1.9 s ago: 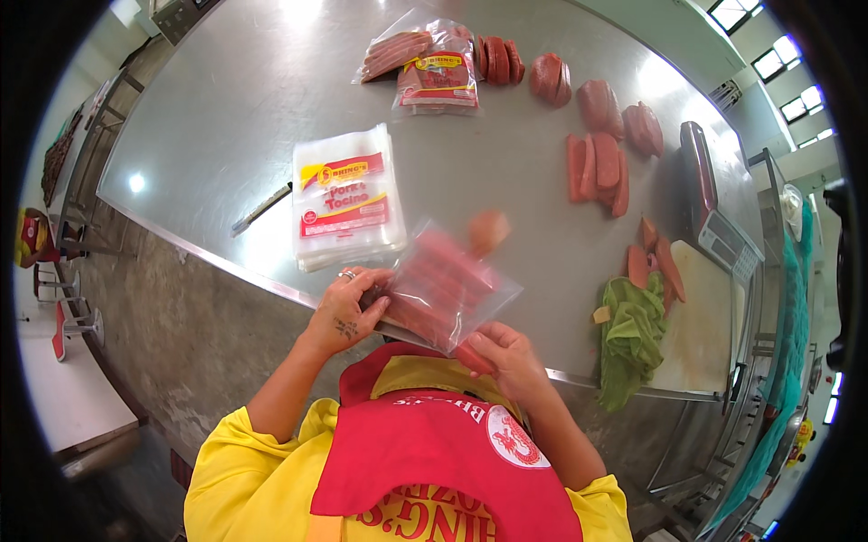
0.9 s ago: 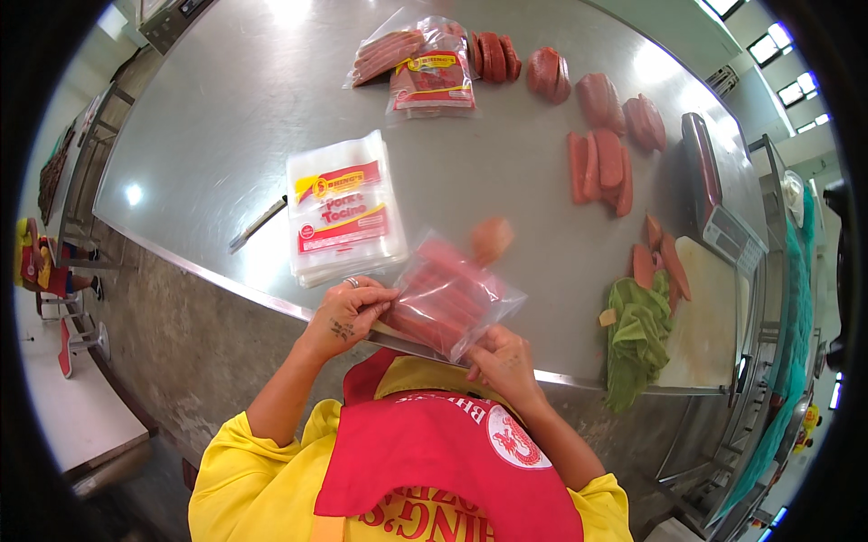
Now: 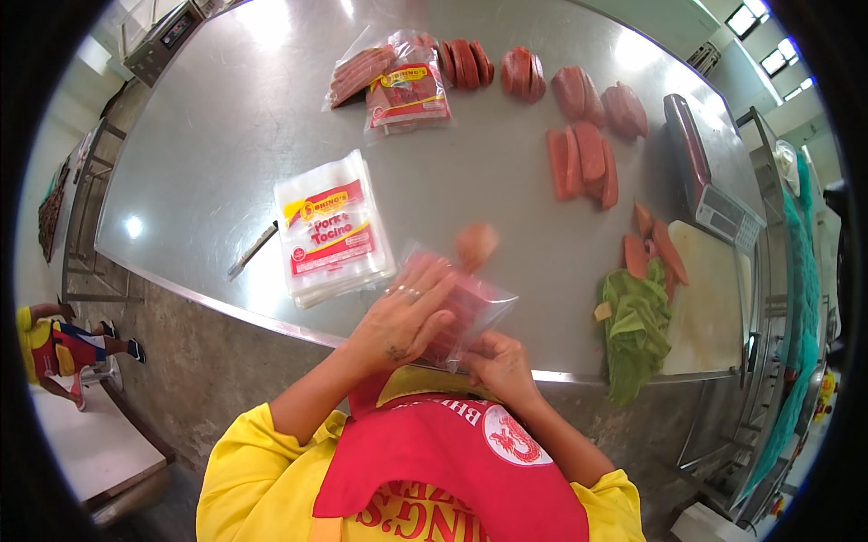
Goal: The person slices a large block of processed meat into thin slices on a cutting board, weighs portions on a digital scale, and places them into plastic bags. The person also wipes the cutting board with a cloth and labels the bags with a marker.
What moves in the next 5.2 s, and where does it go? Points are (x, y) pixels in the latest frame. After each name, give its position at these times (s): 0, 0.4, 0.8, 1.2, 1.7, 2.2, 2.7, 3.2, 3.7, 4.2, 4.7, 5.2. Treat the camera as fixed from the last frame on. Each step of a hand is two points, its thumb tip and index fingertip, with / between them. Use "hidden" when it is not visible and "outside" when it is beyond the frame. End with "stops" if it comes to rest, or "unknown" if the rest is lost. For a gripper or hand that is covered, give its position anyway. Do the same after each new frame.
clear printed bag of meat slices: (450, 304) (431, 296) (427, 297) (446, 312) (429, 303) (465, 257) (469, 255) (462, 267) (489, 265) stops
small meat end piece: (476, 245) (476, 245) (476, 244) (528, 261) (584, 326) (584, 326) (584, 326) (558, 320) (682, 257) (731, 166) (754, 174) (729, 220)
short pink meat slice: (635, 256) (635, 256) (635, 256) (635, 256) (635, 256) (635, 256) (635, 256) (635, 256) (635, 256) (618, 247) (585, 233) (725, 137)
left hand: (450, 330)/(450, 276) (486, 362)/(482, 293) (481, 355)/(478, 290) (454, 304)/(452, 275) (494, 294)/(499, 281) (445, 191)/(450, 185) (433, 327)/(428, 321) (504, 283)/(510, 237) (556, 268)/(554, 246) (623, 262)/(612, 248) (583, 241)/(576, 214) (720, 144)/(720, 131)
right hand: (462, 357)/(462, 352) (459, 354)/(457, 348) (488, 264)/(490, 261) (529, 253)/(526, 255) (460, 366)/(466, 342) (504, 306)/(510, 299) (521, 325)/(520, 309) (544, 326)/(568, 308) (684, 263)/(684, 253) (733, 159)/(728, 159) (777, 167)/(775, 160) (728, 226)/(728, 217)

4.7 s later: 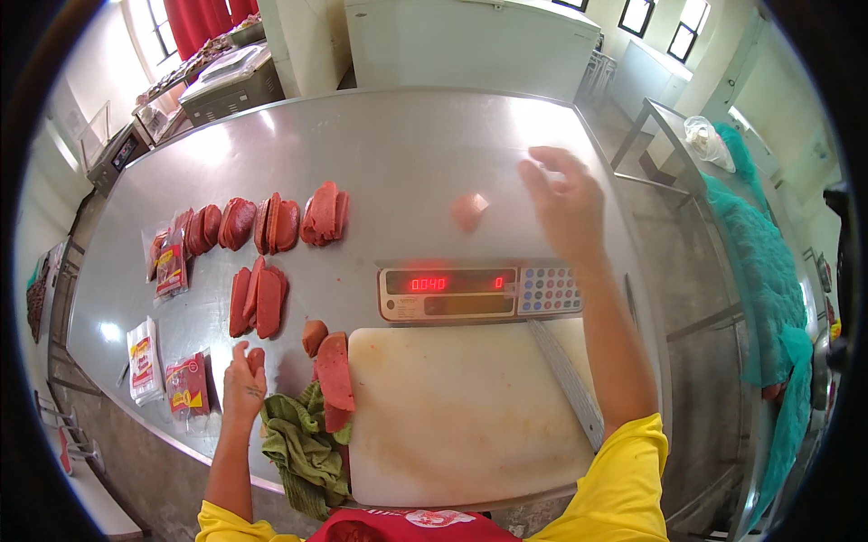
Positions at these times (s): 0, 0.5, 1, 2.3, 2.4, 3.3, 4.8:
small meat end piece: (469, 210) (443, 304) (477, 428) (324, 377) (324, 363) (315, 364) (315, 364)
short pink meat slice: (255, 360) (369, 194) (457, 215) (206, 303) (168, 346) (229, 444) hidden
left hand: (257, 367)/(245, 346) (377, 205)/(380, 185) (452, 191)/(441, 165) (194, 289)/(209, 278) (160, 346)/(170, 333) (199, 423)/(191, 400) (192, 431)/(187, 407)
right hand: (528, 166)/(533, 153) (460, 309)/(450, 297) (495, 431)/(481, 422) (328, 383)/(324, 367) (329, 367)/(323, 349) (220, 450)/(226, 445) (204, 437)/(202, 428)

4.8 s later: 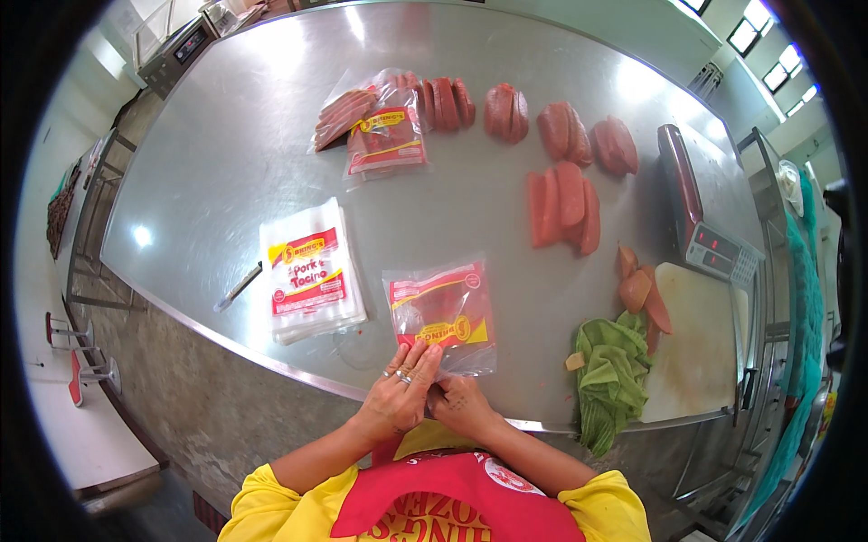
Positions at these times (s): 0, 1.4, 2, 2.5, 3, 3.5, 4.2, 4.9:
clear printed bag of meat slices: (441, 316) (618, 321) (735, 207) (755, 216) (755, 216) (751, 224) (656, 326) (387, 108)
left hand: (422, 383)/(434, 349) (591, 258)/(586, 264) (726, 194)/(725, 190) (710, 206)/(725, 169) (715, 233)/(734, 200) (746, 213)/(747, 211) (624, 267)/(628, 282) (362, 92)/(356, 101)
right hand: (428, 387)/(420, 374) (679, 304)/(665, 312) (755, 212)/(748, 204) (762, 275)/(771, 252) (740, 257)/(757, 226) (762, 232)/(761, 220) (676, 287)/(661, 285) (388, 138)/(385, 137)

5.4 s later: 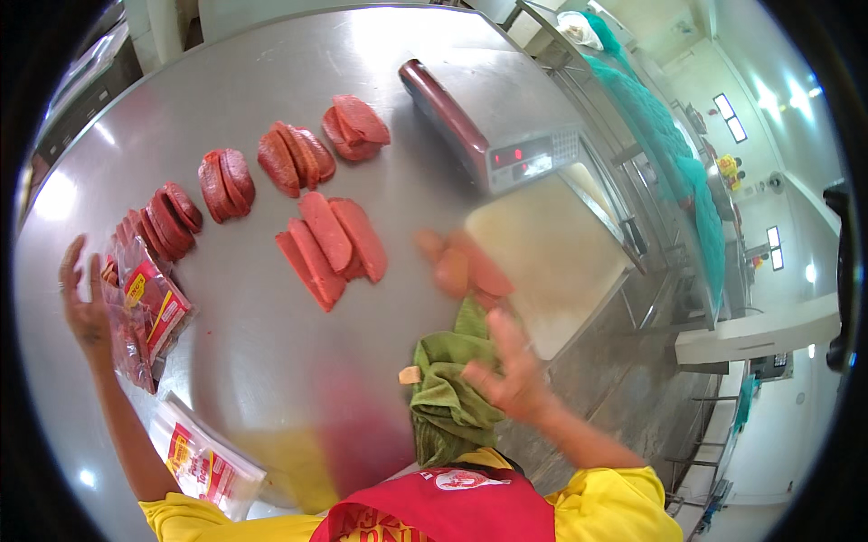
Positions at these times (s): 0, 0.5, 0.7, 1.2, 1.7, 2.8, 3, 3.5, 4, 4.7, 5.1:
bunch of meat scraps: (467, 264) (467, 264) (467, 264) (467, 264) (442, 230) (439, 197) stops
green cloth: (454, 388) (444, 360) (416, 388) (457, 382) (457, 382) (459, 362) (451, 373) (481, 350) (471, 359) (453, 350) (465, 336)
left hand: (97, 263)/(88, 240) (437, 379)/(427, 360) (401, 372)/(391, 365) (441, 316)/(409, 301) (421, 221)/(410, 192) (450, 368)/(431, 342) (449, 369)/(432, 350) (467, 283)/(467, 293) (459, 335)/(448, 294) (471, 356)/(461, 320) (460, 353)/(449, 320)
right hand: (467, 361)/(479, 317) (460, 400)/(455, 391) (463, 355)/(456, 341) (488, 276)/(488, 253) (464, 257)/(458, 224) (471, 379)/(458, 364) (480, 367)/(478, 366) (486, 325)/(482, 293) (477, 323)/(476, 293) (484, 336)/(481, 308) (488, 378)/(482, 342)

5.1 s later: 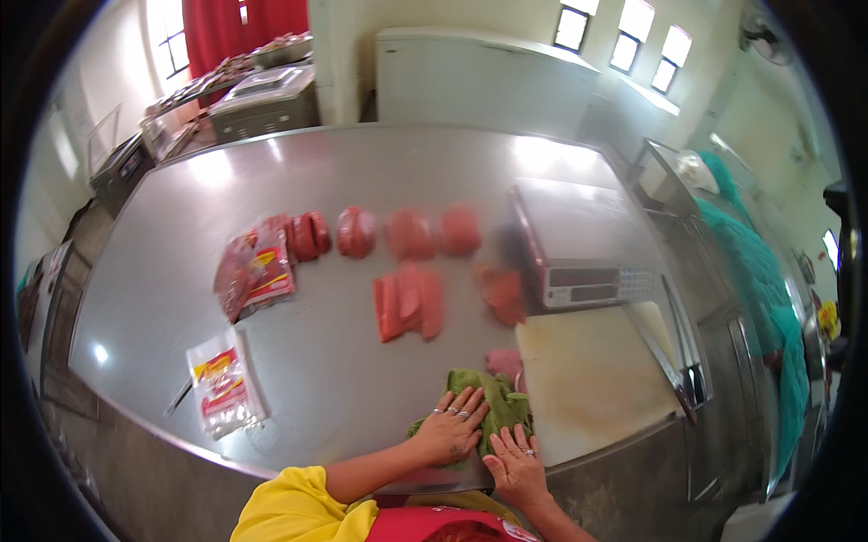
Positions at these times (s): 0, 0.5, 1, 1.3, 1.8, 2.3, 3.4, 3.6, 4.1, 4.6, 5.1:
green cloth: (481, 411) (496, 421) stops
large pink meat loaf: hidden hidden (767, 349) (767, 349) (767, 349) (767, 349) (768, 357) (774, 365) (759, 434) (705, 516) (645, 467)
left hand: (477, 432)/(481, 402) (456, 428)/(460, 400) (618, 397)/(620, 374) (722, 439)/(727, 424) (751, 397)/(750, 392) (753, 350)/(751, 346) (769, 359)/(754, 352) (775, 369)/(762, 364) (756, 446)/(747, 431) (704, 525)/(688, 510) (653, 464)/(613, 458)
right hand: (487, 458)/(499, 429) (482, 481)/(495, 453) (624, 536)/(639, 517) (683, 515)/(691, 503) (759, 439)/(757, 435) (768, 366)/(764, 364) (769, 363)/(764, 359) (774, 379)/(773, 371) (763, 435)/(756, 415) (711, 514)/(703, 496) (661, 475)/(639, 441)

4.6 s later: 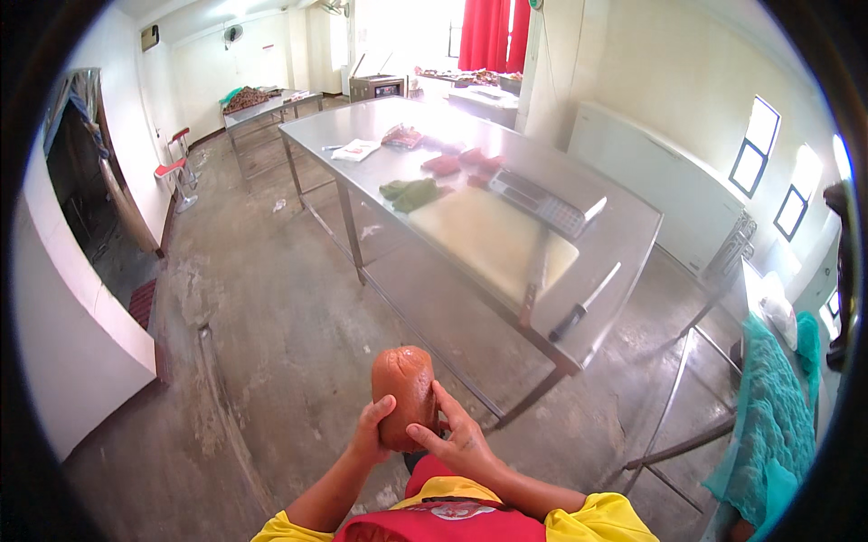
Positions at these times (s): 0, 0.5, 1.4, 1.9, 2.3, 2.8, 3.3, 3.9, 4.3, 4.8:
large pink meat loaf: (404, 396) (433, 242) (484, 233) (482, 236) (481, 235) (482, 233) (482, 233) (482, 233) (481, 234) (471, 230)
long knife with wooden handle: (536, 271) (536, 271) (541, 289) (487, 248) (473, 246) (477, 235) (483, 219) (483, 227) (484, 239) (484, 241)
left hand: (387, 397)/(415, 388) (438, 239)/(434, 246) (484, 228)/(481, 220) (474, 222)/(471, 220) (483, 225)/(479, 213) (483, 224)/(484, 211) (483, 227)/(483, 212) (481, 226)/(480, 212) (480, 227)/(479, 213) (471, 217)/(471, 211)
right hand: (410, 427)/(438, 380) (432, 250)/(454, 245) (516, 330)/(538, 327) (443, 282)/(450, 293) (430, 278)/(437, 286) (434, 261)/(439, 268) (453, 235)/(462, 245) (457, 247)/(463, 260) (455, 262)/(461, 276) (458, 269)/(464, 286)

